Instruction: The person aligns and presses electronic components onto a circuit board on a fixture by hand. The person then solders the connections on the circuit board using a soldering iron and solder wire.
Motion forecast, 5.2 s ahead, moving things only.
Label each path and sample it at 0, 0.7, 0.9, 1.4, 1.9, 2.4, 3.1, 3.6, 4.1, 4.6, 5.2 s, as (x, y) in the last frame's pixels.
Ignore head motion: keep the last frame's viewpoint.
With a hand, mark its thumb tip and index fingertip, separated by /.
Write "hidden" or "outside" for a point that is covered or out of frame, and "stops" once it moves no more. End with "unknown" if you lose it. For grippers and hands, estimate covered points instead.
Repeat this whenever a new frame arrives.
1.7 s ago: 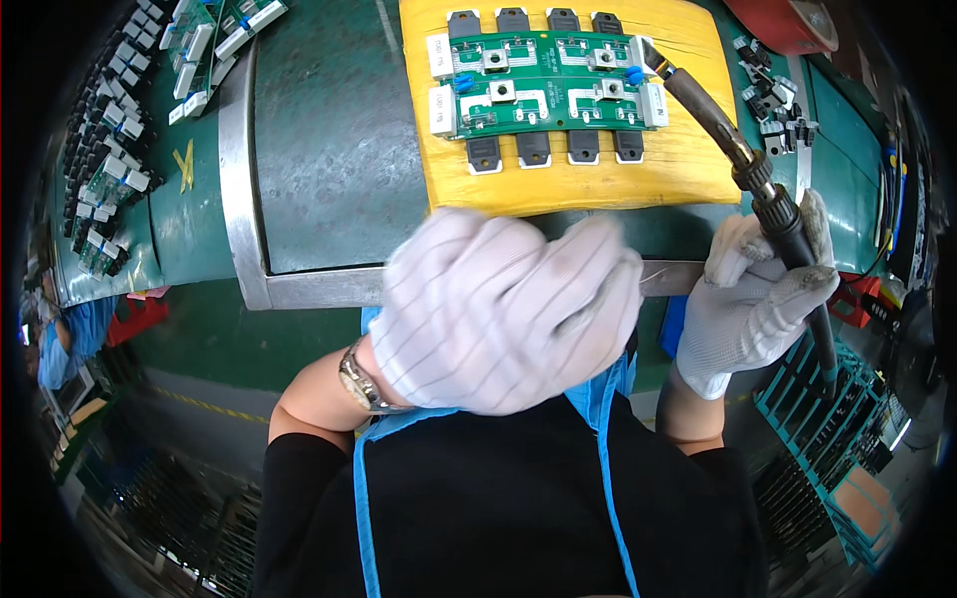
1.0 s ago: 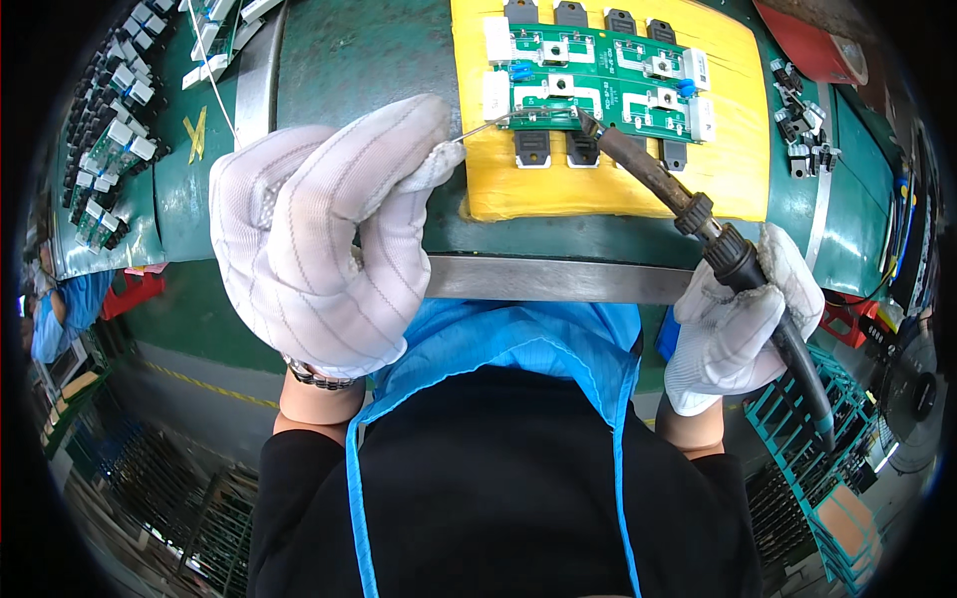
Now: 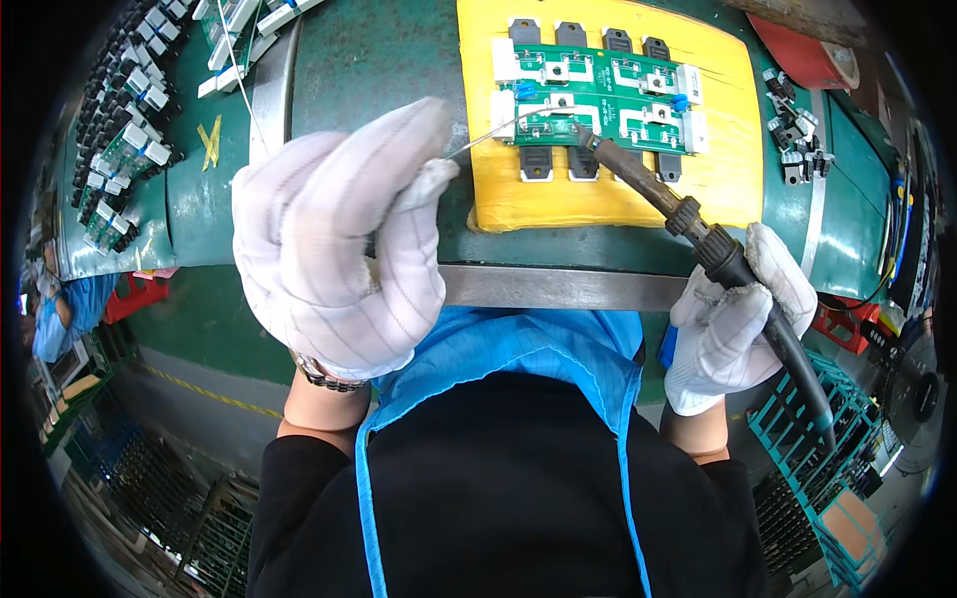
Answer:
soldering iron with black handle: (700, 235) (780, 212) (780, 217) (767, 235) (710, 241) (710, 236) (720, 234) (716, 233) (737, 237) (728, 236) (754, 245)
thin silver solder wire: (459, 151) (441, 164) (440, 172) (461, 173) (477, 178) (487, 171) (507, 168) (502, 166) (532, 166) (546, 170) (638, 273)
left hand: (420, 163)/(423, 132) (409, 176)/(406, 146) (416, 184)/(412, 148) (416, 183)/(416, 161) (444, 183)/(445, 155) (454, 184)/(454, 159) (466, 182)/(473, 155) (468, 181)/(475, 151) (481, 175)/(494, 144) (500, 178)/(522, 147) (568, 253)/(607, 232)
right hand: (746, 312)/(751, 243) (821, 296)/(822, 222) (811, 296)/(813, 243) (808, 317)/(795, 259) (756, 315)/(757, 247) (753, 309)/(758, 239) (770, 298)/(766, 245) (764, 301)/(771, 239) (803, 297)/(792, 252) (770, 288)/(790, 255) (789, 281)/(802, 258)

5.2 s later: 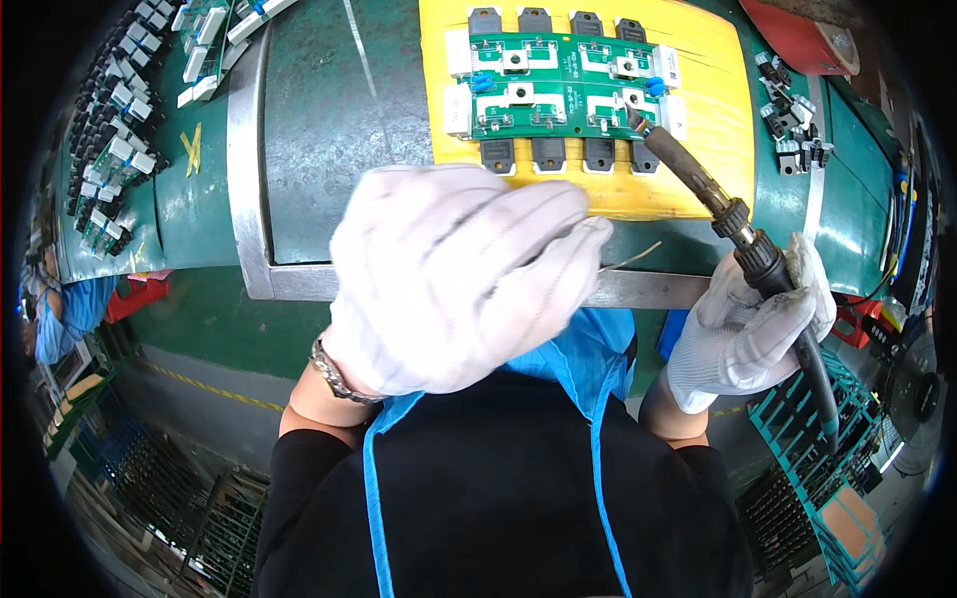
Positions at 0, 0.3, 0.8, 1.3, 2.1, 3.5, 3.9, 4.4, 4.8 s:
soldering iron with black handle: (745, 238) (723, 232) (724, 230) (722, 229) (727, 230) (736, 238) (733, 235) (752, 251) (736, 252)
thin silver solder wire: (610, 269) (608, 248) (633, 244) (549, 133) (568, 125) (601, 111) (613, 123) (600, 105) (608, 121)
left hand: (538, 249)/(574, 227) (540, 237)/(583, 216) (543, 234)/(577, 218) (486, 144)/(525, 104) (505, 127)/(541, 98) (531, 116)/(574, 85) (539, 119)/(590, 90) (507, 132)/(550, 76) (537, 125)/(582, 91)
right hand: (782, 278)/(797, 253) (762, 278)/(772, 246) (775, 282)/(774, 247) (757, 276)/(767, 240) (754, 265)/(773, 241) (775, 293)/(768, 261) (770, 285)/(777, 259) (777, 298)/(780, 272) (764, 307)/(753, 273)

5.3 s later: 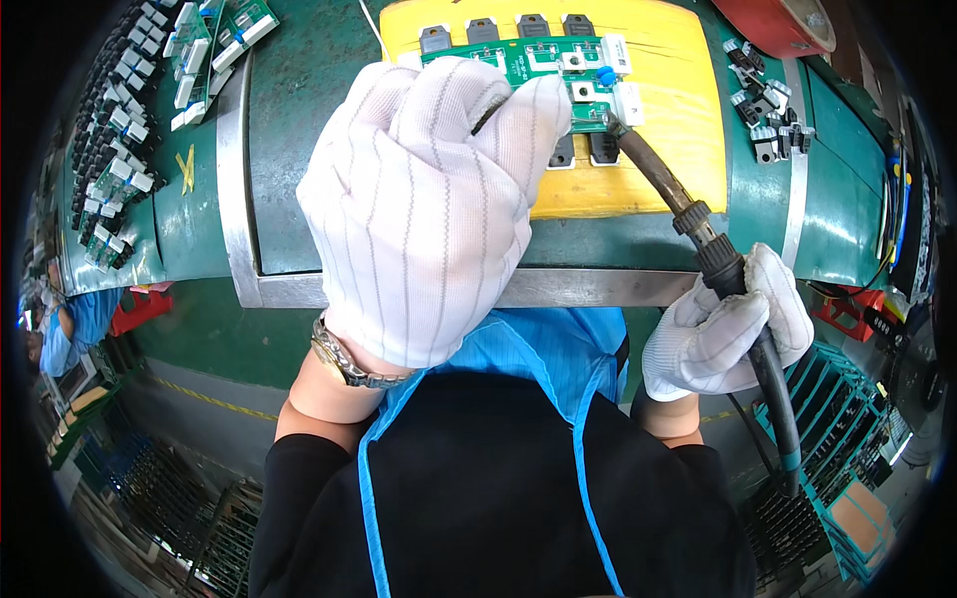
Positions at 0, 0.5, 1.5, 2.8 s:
soldering iron with black handle: (703, 236) (702, 229) (689, 238) (730, 250)
thin silver solder wire: (576, 123) (543, 111) (588, 110) (585, 102)
left hand: (505, 119)/(554, 84) (483, 104)/(508, 71) (501, 127)/(542, 87) (506, 102)/(542, 65)
right hand: (733, 293)/(724, 255) (747, 293)/(768, 258) (699, 307)/(720, 262) (743, 326)/(761, 287)

